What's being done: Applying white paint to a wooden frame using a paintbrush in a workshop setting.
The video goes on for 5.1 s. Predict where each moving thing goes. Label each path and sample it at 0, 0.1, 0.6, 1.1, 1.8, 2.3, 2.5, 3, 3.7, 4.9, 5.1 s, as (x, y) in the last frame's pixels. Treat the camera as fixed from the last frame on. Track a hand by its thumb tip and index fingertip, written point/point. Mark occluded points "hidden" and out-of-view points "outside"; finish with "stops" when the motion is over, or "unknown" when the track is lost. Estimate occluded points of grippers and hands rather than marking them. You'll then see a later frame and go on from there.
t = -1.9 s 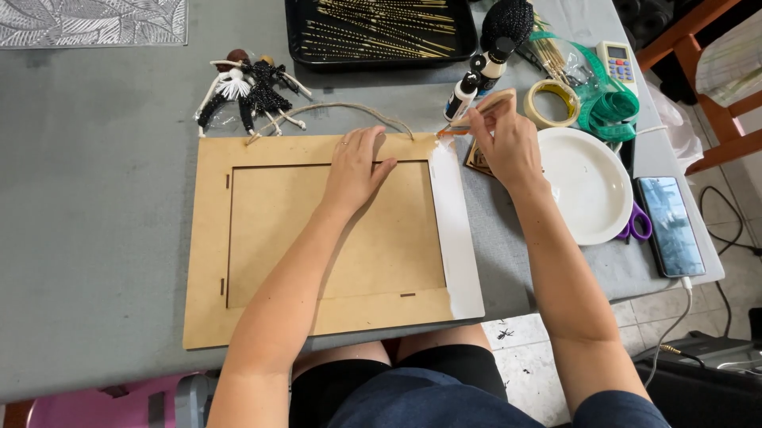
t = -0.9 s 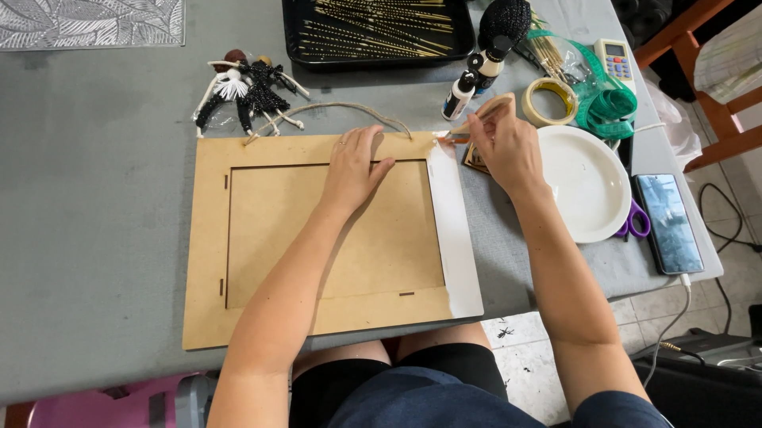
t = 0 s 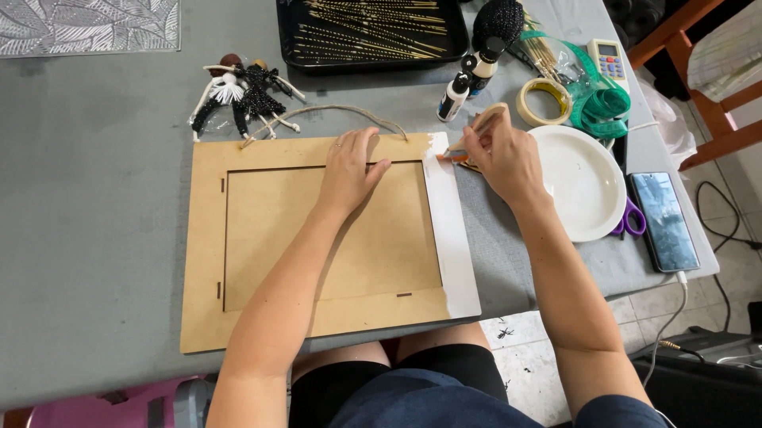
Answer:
wooden paintbrush with orange bristles: (469, 134) (473, 132) (471, 142) (472, 140) (493, 134) (492, 135) (493, 144) (494, 143) (495, 162) (475, 138) (461, 143)
right hand: (466, 131)/(490, 131) (470, 130)/(495, 130) (465, 136)/(491, 138) (462, 137)/(486, 135) (499, 121)/(517, 112) (513, 120)/(507, 119) (522, 118)/(485, 134) (520, 112)/(490, 139) (514, 133)/(492, 156) (476, 133)/(466, 136) (457, 144)/(452, 137)

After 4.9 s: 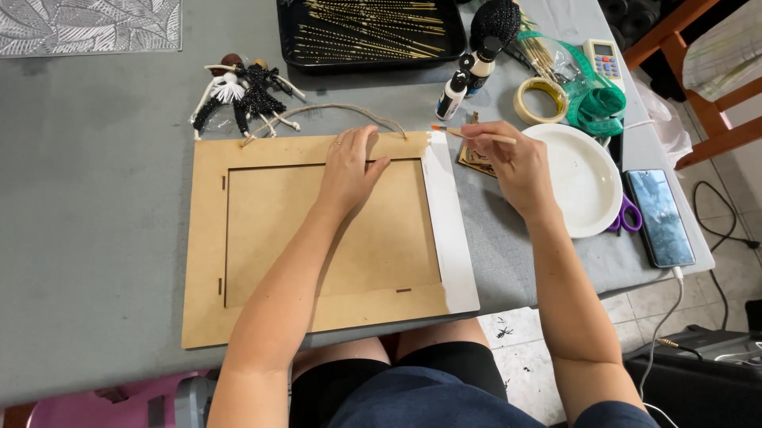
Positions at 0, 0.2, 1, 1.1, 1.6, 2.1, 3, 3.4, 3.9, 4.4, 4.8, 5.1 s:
wooden paintbrush with orange bristles: (472, 136) (458, 141) (460, 144) (456, 139) (449, 145) (449, 147) (454, 133) (461, 113) (453, 113) (463, 111) (463, 116) (460, 122)
right hand: (473, 131)/(463, 134) (454, 142)/(449, 135) (465, 140)/(457, 139) (457, 136)/(452, 133) (448, 145)/(444, 141) (452, 140)/(446, 143) (455, 125)/(449, 137) (480, 92)/(463, 98) (464, 90)/(451, 103) (472, 86)/(460, 105) (472, 93)/(458, 110) (468, 97)/(453, 115)

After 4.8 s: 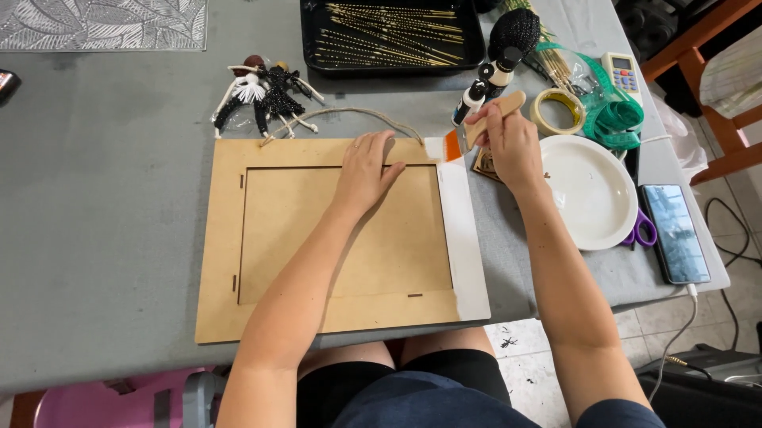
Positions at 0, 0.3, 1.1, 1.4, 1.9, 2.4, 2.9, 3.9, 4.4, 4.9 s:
wooden paintbrush with orange bristles: (481, 125) (478, 130) (469, 124) (465, 117) (464, 119) (486, 132) (481, 146) (480, 166) (481, 140) (483, 155)
right hand: (492, 103)/(476, 119) (487, 106)/(470, 124) (472, 100)/(468, 105) (468, 95)/(472, 103) (470, 97)/(469, 105) (506, 113)/(509, 111) (498, 127)/(502, 125) (477, 145)/(483, 141) (480, 139)/(498, 131) (482, 141)/(499, 140)

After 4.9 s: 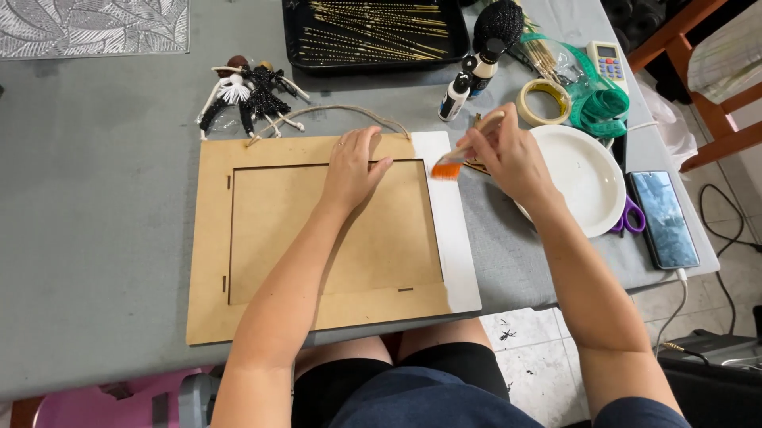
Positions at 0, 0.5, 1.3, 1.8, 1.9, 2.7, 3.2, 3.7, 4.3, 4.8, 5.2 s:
wooden paintbrush with orange bristles: (468, 146) (479, 176) (467, 135) (470, 145) (471, 157) (503, 178) (500, 162) (465, 184) (460, 96) (450, 105) (451, 106)
right hand: (466, 132)/(483, 131) (479, 157)/(501, 156) (467, 131)/(483, 127) (474, 137)/(488, 135) (472, 150)/(489, 146) (523, 156)/(529, 152) (512, 147)/(520, 147) (464, 174)/(466, 163) (460, 90)/(475, 86) (445, 93)/(469, 87) (446, 91)/(475, 85)

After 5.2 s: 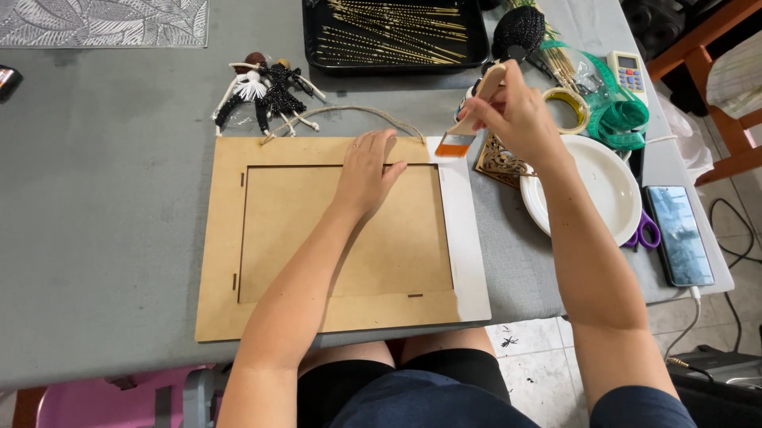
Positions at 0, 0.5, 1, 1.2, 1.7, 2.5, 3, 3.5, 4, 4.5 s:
wooden paintbrush with orange bristles: (472, 115) (482, 106) (475, 128) (477, 120) (476, 119) (469, 119) (484, 122) (472, 128) (483, 129) (490, 128)
right hand: (467, 101)/(497, 95) (489, 79)/(516, 86) (491, 106)/(504, 103) (495, 99)/(506, 96) (493, 97)/(504, 94) (483, 97)/(495, 93) (498, 102)/(509, 97) (483, 108)/(497, 101) (498, 108)/(511, 102) (506, 108)/(520, 103)

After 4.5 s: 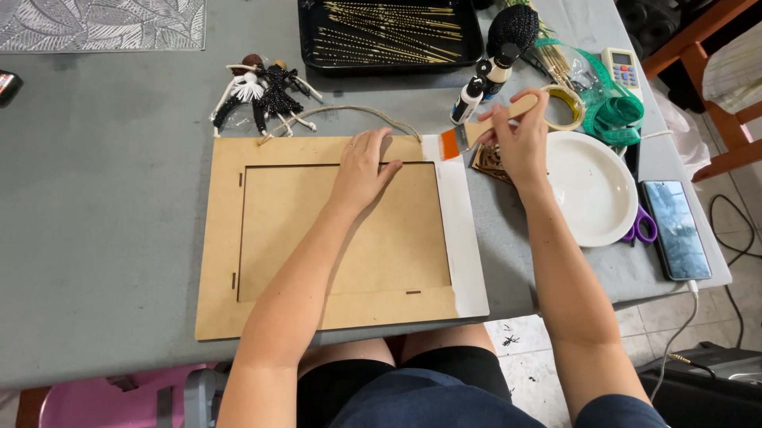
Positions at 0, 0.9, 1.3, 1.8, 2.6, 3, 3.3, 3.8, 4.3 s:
wooden paintbrush with orange bristles: (486, 125) (472, 179) (496, 193) (466, 139) (468, 200) (493, 236) (439, 213) (431, 200) (440, 186)
right hand: (501, 104)/(514, 99) (475, 180)/(472, 173) (508, 195)/(503, 189) (471, 139)/(468, 134) (471, 202)/(471, 195) (507, 241)/(499, 233) (441, 234)/(434, 214) (429, 220)/(424, 198) (440, 201)/(436, 183)

